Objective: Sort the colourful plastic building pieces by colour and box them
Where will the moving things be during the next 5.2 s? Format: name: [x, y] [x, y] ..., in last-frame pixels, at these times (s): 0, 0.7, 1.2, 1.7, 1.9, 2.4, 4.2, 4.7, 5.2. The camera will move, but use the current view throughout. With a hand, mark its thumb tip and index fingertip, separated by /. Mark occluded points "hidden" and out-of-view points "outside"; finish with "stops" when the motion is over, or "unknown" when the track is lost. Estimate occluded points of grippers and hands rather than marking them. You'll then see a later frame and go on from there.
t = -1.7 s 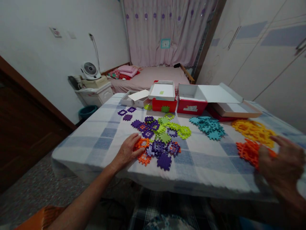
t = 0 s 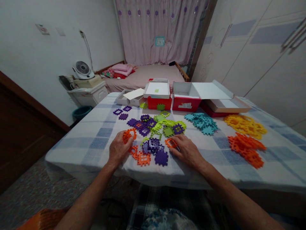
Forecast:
orange frame pieces: [129, 135] [134, 148] [134, 148] [132, 147] [131, 147] [131, 147] [279, 154] [274, 156] hidden
orange window piece: [170, 143] [172, 141] [149, 167] [143, 165] [142, 164] [146, 149] hidden hidden hidden
orange window piece: [143, 159] [143, 159] [143, 159] [142, 160] [140, 161] [145, 149] hidden hidden hidden
left hand: [130, 136]/[128, 133] [136, 150]/[135, 146] [136, 150]/[132, 148] [134, 149]/[129, 147] [133, 150]/[128, 148] [133, 147]/[130, 143] [127, 135]/[128, 133] [133, 132]/[137, 127] [138, 132]/[140, 127]
right hand: [171, 146]/[170, 140] [171, 145]/[171, 134] [153, 163]/[150, 162] [145, 163]/[144, 160] [144, 161]/[142, 160] [149, 148]/[143, 141] [277, 150]/[273, 144] [270, 150]/[272, 144] [234, 139]/[230, 131]

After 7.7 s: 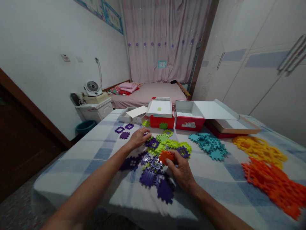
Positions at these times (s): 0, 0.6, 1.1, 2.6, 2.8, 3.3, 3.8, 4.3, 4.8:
solid orange piece: [166, 157] [161, 163] [161, 164] [291, 184] hidden hidden hidden hidden hidden
purple window piece: [183, 153] [183, 153] [183, 153] [183, 153] [183, 153] [177, 154] [169, 153] [178, 153] [175, 159]
purple window piece: hidden [148, 140] [148, 140] [148, 140] [148, 140] [148, 140] [149, 141] [153, 141] [144, 134]
few purple frame and solid pieces: [124, 130] [124, 130] [129, 130] [134, 143] [133, 143] [131, 142] [126, 147] stops
left hand: [151, 135]/[151, 135] [145, 130]/[144, 133] [131, 130]/[132, 129] [132, 143]/[132, 143] [132, 143]/[133, 142] [132, 143]/[133, 142] [146, 147]/[149, 137] [149, 144]/[153, 143] [141, 137]/[142, 137]
right hand: [167, 159]/[165, 154] [163, 167]/[159, 160] [163, 168]/[158, 163] [280, 177]/[276, 167] [226, 162]/[222, 153] [177, 158]/[174, 150] [171, 157]/[164, 150] [178, 155]/[173, 149] [176, 162]/[168, 152]

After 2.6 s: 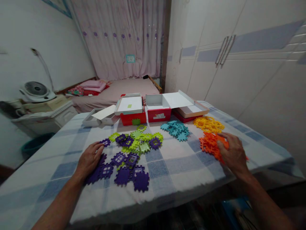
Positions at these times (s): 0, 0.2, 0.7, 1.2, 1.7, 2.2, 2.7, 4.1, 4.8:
purple window piece: [154, 143] [154, 143] [150, 145] [142, 146] [150, 145] [148, 150] [151, 151] [178, 152] hidden
purple window piece: [122, 139] [122, 139] [122, 139] [123, 140] [128, 139] [115, 134] [114, 134] [178, 160] hidden
few purple frame and solid pieces: [102, 147] [101, 147] [98, 147] [85, 154] [85, 154] [85, 154] [85, 154] [85, 154] [101, 147]
left hand: [102, 148]/[104, 147] [102, 147]/[104, 146] [102, 147]/[105, 146] [118, 147]/[120, 136] [122, 144]/[126, 141] [110, 138]/[112, 138] [110, 138]/[112, 138] [174, 160]/[175, 154] [106, 147]/[104, 142]
right hand: [217, 140]/[215, 134] [186, 141]/[183, 134] [151, 148]/[147, 143] [144, 149]/[137, 145] [150, 145]/[146, 141] [150, 152]/[142, 146] [153, 153]/[147, 149] [180, 157]/[177, 145] [141, 155]/[137, 149]

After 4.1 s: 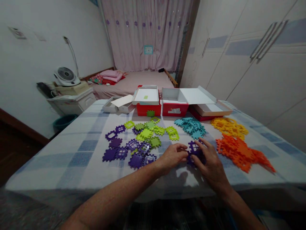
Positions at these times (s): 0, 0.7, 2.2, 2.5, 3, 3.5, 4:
few purple frame and solid pieces: [115, 135] [119, 131] [111, 142] [107, 138] [108, 154] [117, 155] [118, 154]
handful of purple pieces: hidden [148, 157] [145, 154] [145, 156] [148, 153] [150, 164] [150, 165]
left hand: [189, 156]/[189, 150] [122, 132]/[120, 127] [111, 143]/[114, 135] [109, 139]/[107, 129] [109, 157]/[114, 144] [126, 162]/[121, 145] [123, 160]/[123, 149]
right hand: [194, 154]/[194, 141] [155, 145]/[151, 138] [152, 153]/[144, 148] [151, 152]/[137, 145] [153, 153]/[145, 142] [152, 174]/[150, 156] [149, 172]/[149, 158]

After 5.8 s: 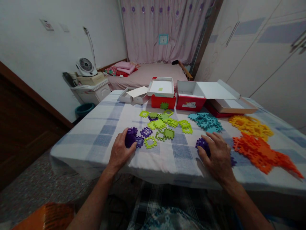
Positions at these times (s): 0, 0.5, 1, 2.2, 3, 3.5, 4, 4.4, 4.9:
few purple frame and solid pieces: [131, 137] [126, 135] [131, 137] [111, 132] [147, 144] [196, 149] [195, 147] [199, 149] hidden
pair of purple window pieces: [143, 135] [143, 135] [143, 137] [133, 135] [144, 142] hidden hidden hidden hidden
left hand: [135, 141]/[128, 128] [130, 132]/[123, 124] [133, 134]/[133, 127] [113, 125]/[115, 122] [146, 134]/[146, 133] [188, 138]/[183, 134] [198, 141]/[185, 131] [191, 137]/[191, 133] [156, 117]/[158, 115]
right hand: [200, 146]/[202, 136] [152, 136]/[146, 131] [147, 134]/[145, 128] [139, 139]/[138, 138] [151, 149]/[155, 133] [198, 151]/[204, 139] [199, 152]/[202, 141] [199, 153]/[199, 143] [194, 154]/[193, 144]

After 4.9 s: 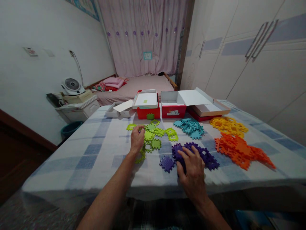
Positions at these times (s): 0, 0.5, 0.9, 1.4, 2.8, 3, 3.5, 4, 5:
purple window piece: [140, 129] [141, 128] [138, 124] [137, 124] [175, 154] [179, 153] hidden hidden hidden
solid lime green piece: [139, 126] [139, 125] [138, 124] [137, 125] [171, 166] [166, 162] [141, 152] hidden hidden
left hand: [142, 129]/[144, 127] [139, 133]/[143, 124] [136, 127]/[140, 121] [133, 126]/[136, 120] [167, 160]/[170, 153] [160, 155]/[163, 151] [146, 163]/[146, 141] [157, 140]/[157, 131] [155, 135]/[156, 132]
right hand: [178, 161]/[177, 151] [169, 169]/[167, 163] [170, 169]/[167, 164] [171, 169]/[166, 164] [177, 158]/[176, 146] [187, 155]/[182, 146] [195, 159]/[195, 148] [193, 158]/[194, 148] [193, 160]/[193, 151]

